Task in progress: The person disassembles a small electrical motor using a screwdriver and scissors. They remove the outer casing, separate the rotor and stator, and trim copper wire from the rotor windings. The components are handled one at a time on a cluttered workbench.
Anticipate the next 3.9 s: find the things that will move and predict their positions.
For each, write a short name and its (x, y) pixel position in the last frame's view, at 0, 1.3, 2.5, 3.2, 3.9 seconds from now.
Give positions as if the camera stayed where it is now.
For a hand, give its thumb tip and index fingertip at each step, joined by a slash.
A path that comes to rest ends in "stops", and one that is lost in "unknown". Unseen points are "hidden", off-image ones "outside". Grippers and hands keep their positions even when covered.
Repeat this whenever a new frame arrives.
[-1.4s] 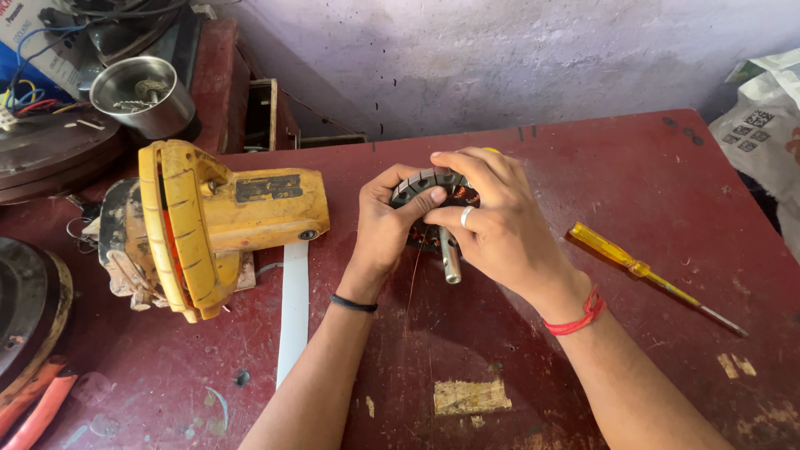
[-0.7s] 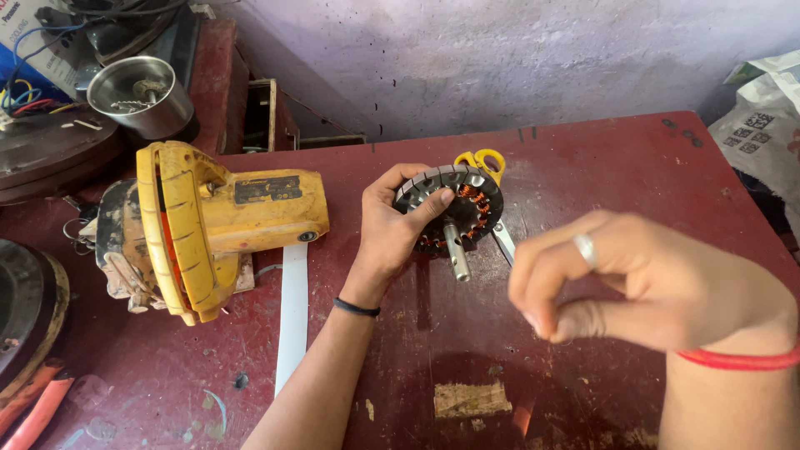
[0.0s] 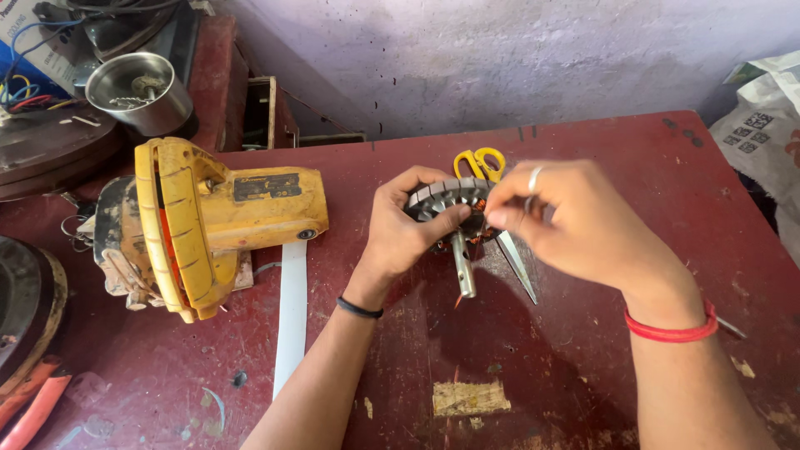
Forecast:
left hand: (466, 212)/(456, 188) (475, 218)/(475, 175) (464, 214)/(460, 183) (455, 221)/(467, 184) (453, 216)/(458, 195)
right hand: (496, 217)/(491, 208) (486, 202)/(478, 182) (494, 191)/(482, 165) (448, 282)/(465, 279) (459, 284)/(486, 294)

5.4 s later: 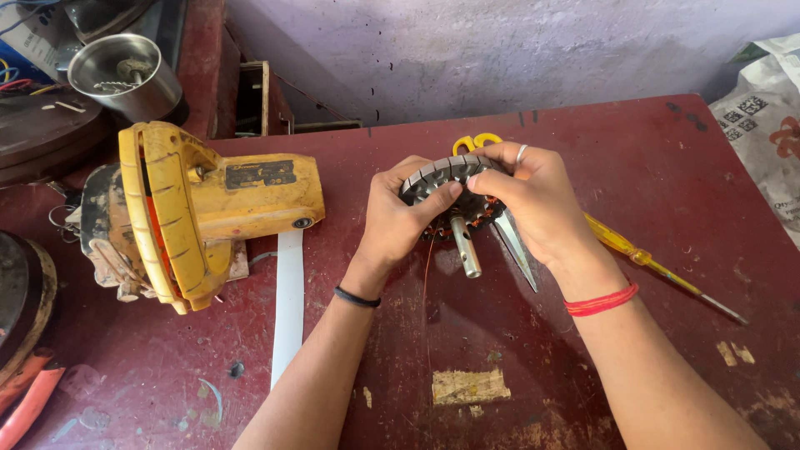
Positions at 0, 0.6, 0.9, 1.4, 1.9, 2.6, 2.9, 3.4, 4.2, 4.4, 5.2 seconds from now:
left hand: (457, 189)/(455, 179) (458, 190)/(456, 177) (452, 182)/(449, 176) (444, 177)/(448, 179) (432, 166)/(440, 189) (443, 167)/(446, 173) (440, 169)/(443, 178) (444, 180)/(446, 181) (469, 195)/(461, 175) (474, 204)/(467, 182) (482, 211)/(478, 154)
right hand: (476, 181)/(464, 160) (472, 186)/(465, 162) (472, 187)/(468, 152) (454, 204)/(438, 199) (446, 196)/(449, 189) outside (388, 442)/(368, 447) (465, 212)/(452, 206) (496, 152)/(500, 151) (493, 149)/(496, 147) (486, 158)/(484, 148)

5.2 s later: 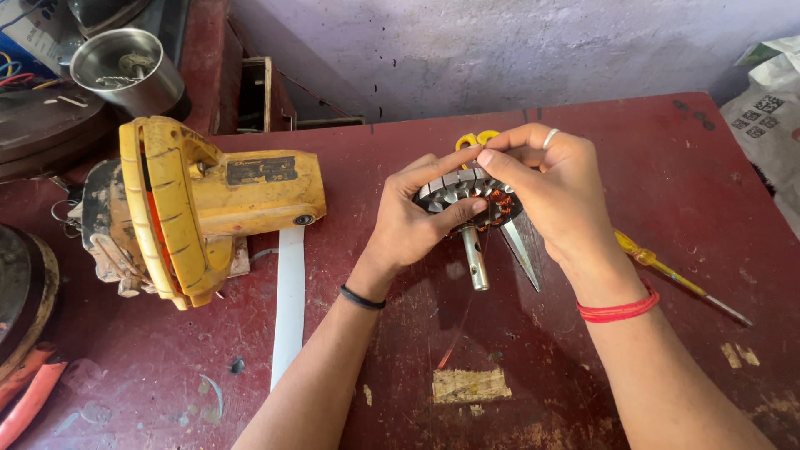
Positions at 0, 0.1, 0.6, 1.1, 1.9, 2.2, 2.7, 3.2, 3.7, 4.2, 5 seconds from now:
round slotted motor stator with copper windings and steel shaft: (466, 205) (465, 204) (465, 199) (452, 193) stops
left hand: (483, 210)/(479, 153) (483, 208)/(477, 151) (474, 201)/(466, 166) (425, 183)/(440, 171) (427, 185)/(445, 163) (426, 184)/(444, 169) (454, 178)/(456, 175) (456, 179)/(455, 170) (459, 190)/(459, 175) (458, 195)/(452, 189) (455, 194)/(450, 188)
right hand: (487, 157)/(485, 147) (484, 165)/(480, 151) (466, 193)/(475, 153) (442, 213)/(466, 209) (422, 371)/(432, 364) outside (494, 163)/(494, 144) (474, 182)/(469, 164) (475, 194)/(468, 164) (466, 199)/(464, 178) (468, 194)/(468, 176)

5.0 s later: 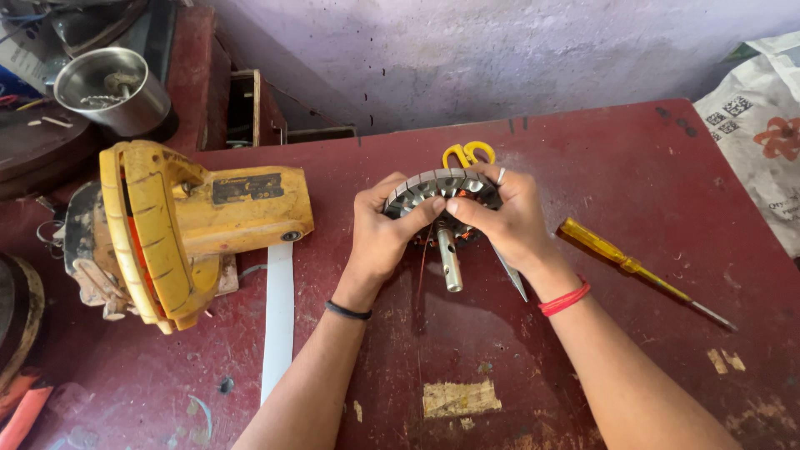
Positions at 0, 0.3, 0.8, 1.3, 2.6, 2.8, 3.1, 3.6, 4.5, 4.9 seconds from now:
round slotted motor stator with copper windings and steel shaft: (441, 209) (439, 209) (430, 200) (430, 144) (444, 236) (431, 238) (438, 238) (441, 233) (448, 239) (443, 232)
left hand: (441, 205)/(436, 198) (428, 194)/(433, 189) (420, 187)/(418, 167) (419, 135)/(397, 120) (439, 260)/(412, 243) (435, 259)/(428, 247) (448, 313)/(449, 308) (429, 241)/(425, 243) (459, 228)/(426, 217) (487, 307)/(467, 296)
right hand: (454, 204)/(454, 186) (459, 211)/(460, 185) (453, 199)/(466, 175) (460, 150)/(475, 124) (470, 229)/(482, 184) (471, 238)/(450, 198) (471, 232)/(432, 213) (448, 240)/(438, 229) (457, 228)/(464, 199) (456, 217)/(464, 190)

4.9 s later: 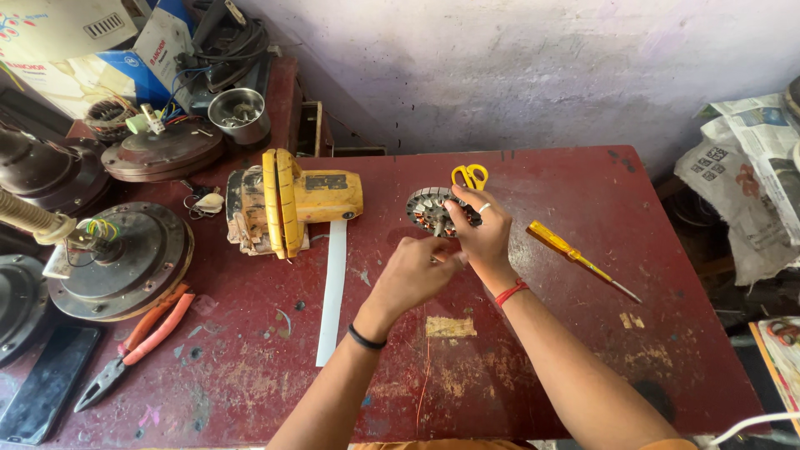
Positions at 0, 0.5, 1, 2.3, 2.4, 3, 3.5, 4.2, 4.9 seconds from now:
round slotted motor stator with copper windings and steel shaft: (442, 211) (442, 212) (439, 214) (434, 220) (434, 222) (431, 238) (430, 243) stops
left hand: (464, 252)/(455, 251) (435, 203)/(438, 208) (435, 203)/(440, 212) (430, 222)/(428, 236) (430, 225)/(427, 241) (428, 250)/(427, 262) (420, 269)/(422, 266) (424, 265)/(422, 266) (416, 281)/(422, 270)
right hand: (451, 203)/(457, 187) (447, 201)/(451, 184) (451, 210)/(448, 192) (450, 198)/(447, 211) (448, 202)/(445, 212) (444, 229)/(441, 225) (440, 236)/(436, 230) (432, 258)/(437, 236) (438, 255)/(443, 239)

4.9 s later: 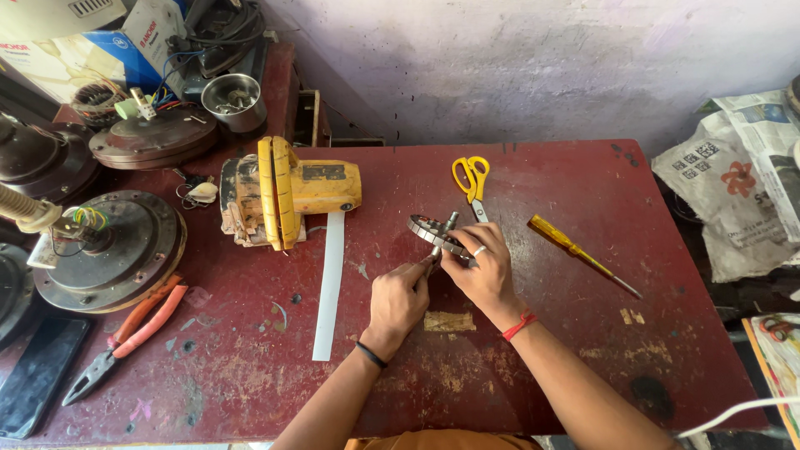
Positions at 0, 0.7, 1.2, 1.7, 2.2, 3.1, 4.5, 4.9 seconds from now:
round slotted motor stator with copper windings and steel shaft: (441, 238) (447, 241) (451, 206) (453, 201) stops
left hand: (421, 274)/(427, 263) (435, 255)/(442, 219) (441, 206)/(443, 190) (445, 187)/(453, 178) (458, 195)/(455, 182) (456, 193)/(449, 180) (462, 194)/(458, 172) (462, 195)/(460, 170)
right hand: (444, 248)/(450, 232) (445, 251)/(453, 232) (454, 213)/(462, 188) (445, 207)/(449, 212) (481, 203)/(478, 206) (499, 201)/(488, 215) (469, 198)/(472, 193) (467, 199)/(471, 205)

